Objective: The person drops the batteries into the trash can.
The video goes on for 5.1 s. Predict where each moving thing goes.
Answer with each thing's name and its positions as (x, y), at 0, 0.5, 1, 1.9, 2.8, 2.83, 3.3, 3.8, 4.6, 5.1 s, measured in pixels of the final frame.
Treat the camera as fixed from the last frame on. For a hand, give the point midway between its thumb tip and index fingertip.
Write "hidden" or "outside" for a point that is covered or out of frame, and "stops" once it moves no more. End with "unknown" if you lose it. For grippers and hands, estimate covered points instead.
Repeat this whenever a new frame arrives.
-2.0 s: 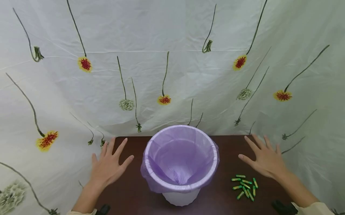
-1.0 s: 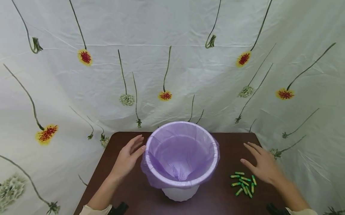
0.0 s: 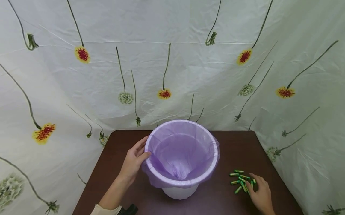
green and yellow battery: (249, 191) (249, 191) (249, 190) (243, 186) (246, 186) (246, 186) (246, 183) (244, 176) (243, 157) (240, 143)
right hand: (240, 177) (239, 187) (239, 188) (239, 189) (241, 187) (241, 187) (241, 183) (239, 177) (238, 159) (236, 144)

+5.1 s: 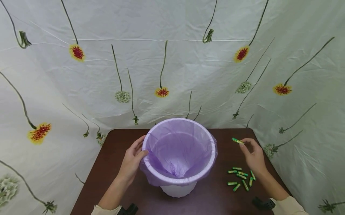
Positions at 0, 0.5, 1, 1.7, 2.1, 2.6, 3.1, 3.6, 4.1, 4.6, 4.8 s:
green and yellow battery: (237, 141) (231, 130) (213, 122) (192, 122) (183, 166) stops
right hand: (233, 142) (226, 131) (209, 123) (188, 122) (185, 122) (194, 124) (210, 126) (225, 136) (235, 145) (234, 162) (236, 168)

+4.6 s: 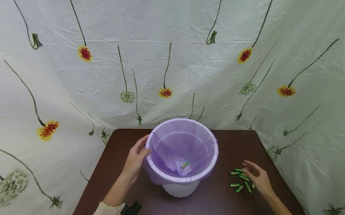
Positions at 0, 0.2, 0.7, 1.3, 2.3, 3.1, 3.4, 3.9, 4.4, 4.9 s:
green and yellow battery: (248, 187) (248, 187) (248, 187) (248, 187) (248, 187) (249, 180) (249, 173) (247, 162) (243, 152) (239, 142)
right hand: (237, 163) (239, 169) (242, 182) (242, 187) (242, 188) (244, 180) (243, 173) (240, 161) (236, 151) (232, 141)

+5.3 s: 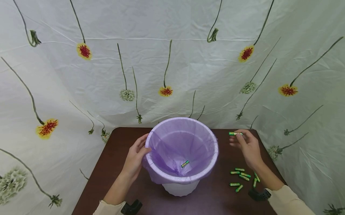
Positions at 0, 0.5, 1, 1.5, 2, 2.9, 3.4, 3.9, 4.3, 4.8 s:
green and yellow battery: (236, 134) (223, 124) (206, 119) (192, 120) (181, 173) stops
right hand: (229, 133) (216, 123) (199, 119) (185, 119) (186, 119) (210, 124) (226, 135) (235, 146) (240, 149) (242, 155)

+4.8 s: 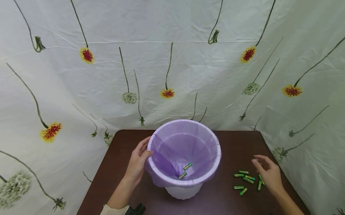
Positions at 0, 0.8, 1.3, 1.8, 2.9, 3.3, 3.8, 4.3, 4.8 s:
green and yellow battery: (259, 186) (259, 186) (259, 186) (259, 186) (259, 186) (261, 185) (262, 185) (260, 180) (254, 170)
right hand: (246, 157) (250, 166) (251, 174) (258, 181) (254, 187) (255, 187) (257, 185) (254, 180) (248, 170)

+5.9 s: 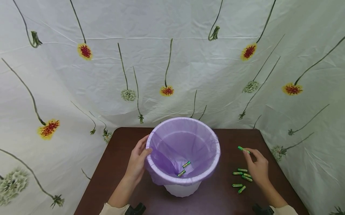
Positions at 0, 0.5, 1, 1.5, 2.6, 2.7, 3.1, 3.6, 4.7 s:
green and yellow battery: (244, 150) (238, 141) (233, 133) (224, 125) (193, 122) (192, 122) (178, 158) hidden hidden
right hand: (237, 150) (231, 141) (225, 134) (217, 125) (187, 123) (185, 123) (180, 122) (185, 125) (210, 128)

